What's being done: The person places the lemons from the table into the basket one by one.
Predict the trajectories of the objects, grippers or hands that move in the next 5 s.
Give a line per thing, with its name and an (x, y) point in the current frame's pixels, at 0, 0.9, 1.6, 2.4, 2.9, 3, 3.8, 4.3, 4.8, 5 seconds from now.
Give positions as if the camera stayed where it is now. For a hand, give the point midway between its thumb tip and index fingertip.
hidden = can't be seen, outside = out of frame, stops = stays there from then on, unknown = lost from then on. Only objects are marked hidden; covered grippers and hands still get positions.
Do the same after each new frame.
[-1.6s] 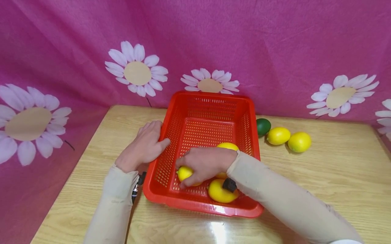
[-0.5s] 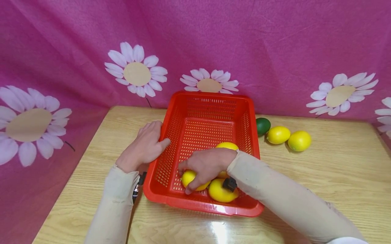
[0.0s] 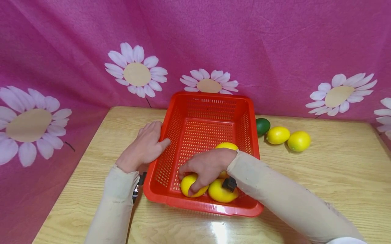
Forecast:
right hand: (189, 186) (188, 182) (187, 176) (200, 147) (218, 140) (219, 140) (232, 134) (242, 121) (254, 110) (256, 109)

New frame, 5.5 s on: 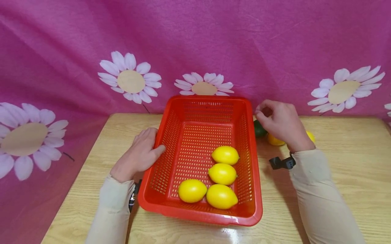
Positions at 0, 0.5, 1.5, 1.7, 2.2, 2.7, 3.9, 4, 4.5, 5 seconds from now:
dark green lime: (260, 128) (260, 128) (260, 129) (259, 130) (259, 130) (259, 129) (262, 123) (262, 122) (264, 119) (265, 115)
right hand: (256, 113) (251, 123) (247, 128) (250, 128) (249, 130) (248, 130) (254, 124) (254, 123) (257, 119) (256, 115)

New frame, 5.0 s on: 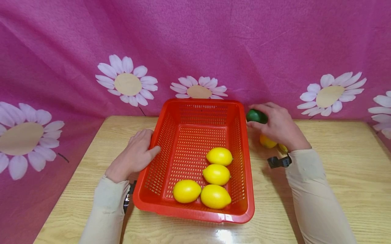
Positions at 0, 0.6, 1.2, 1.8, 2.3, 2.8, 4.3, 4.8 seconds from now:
dark green lime: (257, 117) (254, 115) (250, 115) (246, 116) (236, 120) (223, 120) (181, 148) (177, 152)
right hand: (249, 117) (245, 113) (241, 113) (237, 114) (227, 120) (215, 121) (177, 150) (174, 155)

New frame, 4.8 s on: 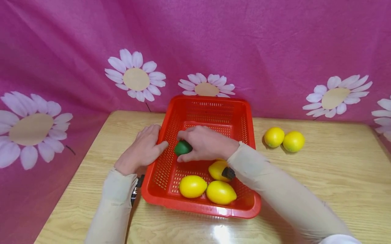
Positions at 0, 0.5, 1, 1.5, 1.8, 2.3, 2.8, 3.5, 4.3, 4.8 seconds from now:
dark green lime: (185, 148) (181, 160) (177, 170) (175, 174) (174, 176) stops
right hand: (181, 151) (177, 163) (175, 172) (173, 176) (173, 177) (174, 178) (175, 167) (175, 159) (199, 144) (219, 136)

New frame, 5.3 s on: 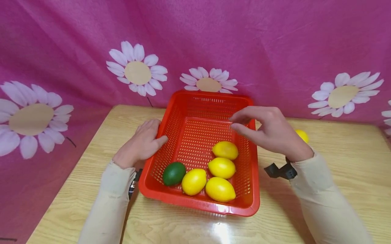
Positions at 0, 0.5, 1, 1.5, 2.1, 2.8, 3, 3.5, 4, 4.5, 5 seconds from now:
yellow lemon: (275, 135) (275, 135) (275, 135) (275, 135) (275, 135) (275, 135) (277, 135) (275, 134) (273, 135) (271, 137) (266, 138)
right hand: (233, 126) (247, 115) (255, 112) (259, 116) (260, 121) (265, 127) (266, 131) (268, 134) (265, 136) (264, 139) (257, 141)

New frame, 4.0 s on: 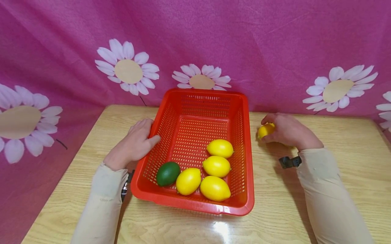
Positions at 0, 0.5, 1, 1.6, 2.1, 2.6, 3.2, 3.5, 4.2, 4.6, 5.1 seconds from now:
yellow lemon: (267, 132) (265, 134) (260, 136) (258, 134) (262, 128) (265, 124) (264, 122) (262, 122) (255, 125) (251, 127) (234, 129)
right hand: (260, 133) (259, 137) (252, 139) (251, 137) (254, 131) (256, 126) (255, 123) (253, 123) (247, 126) (243, 127) (228, 130)

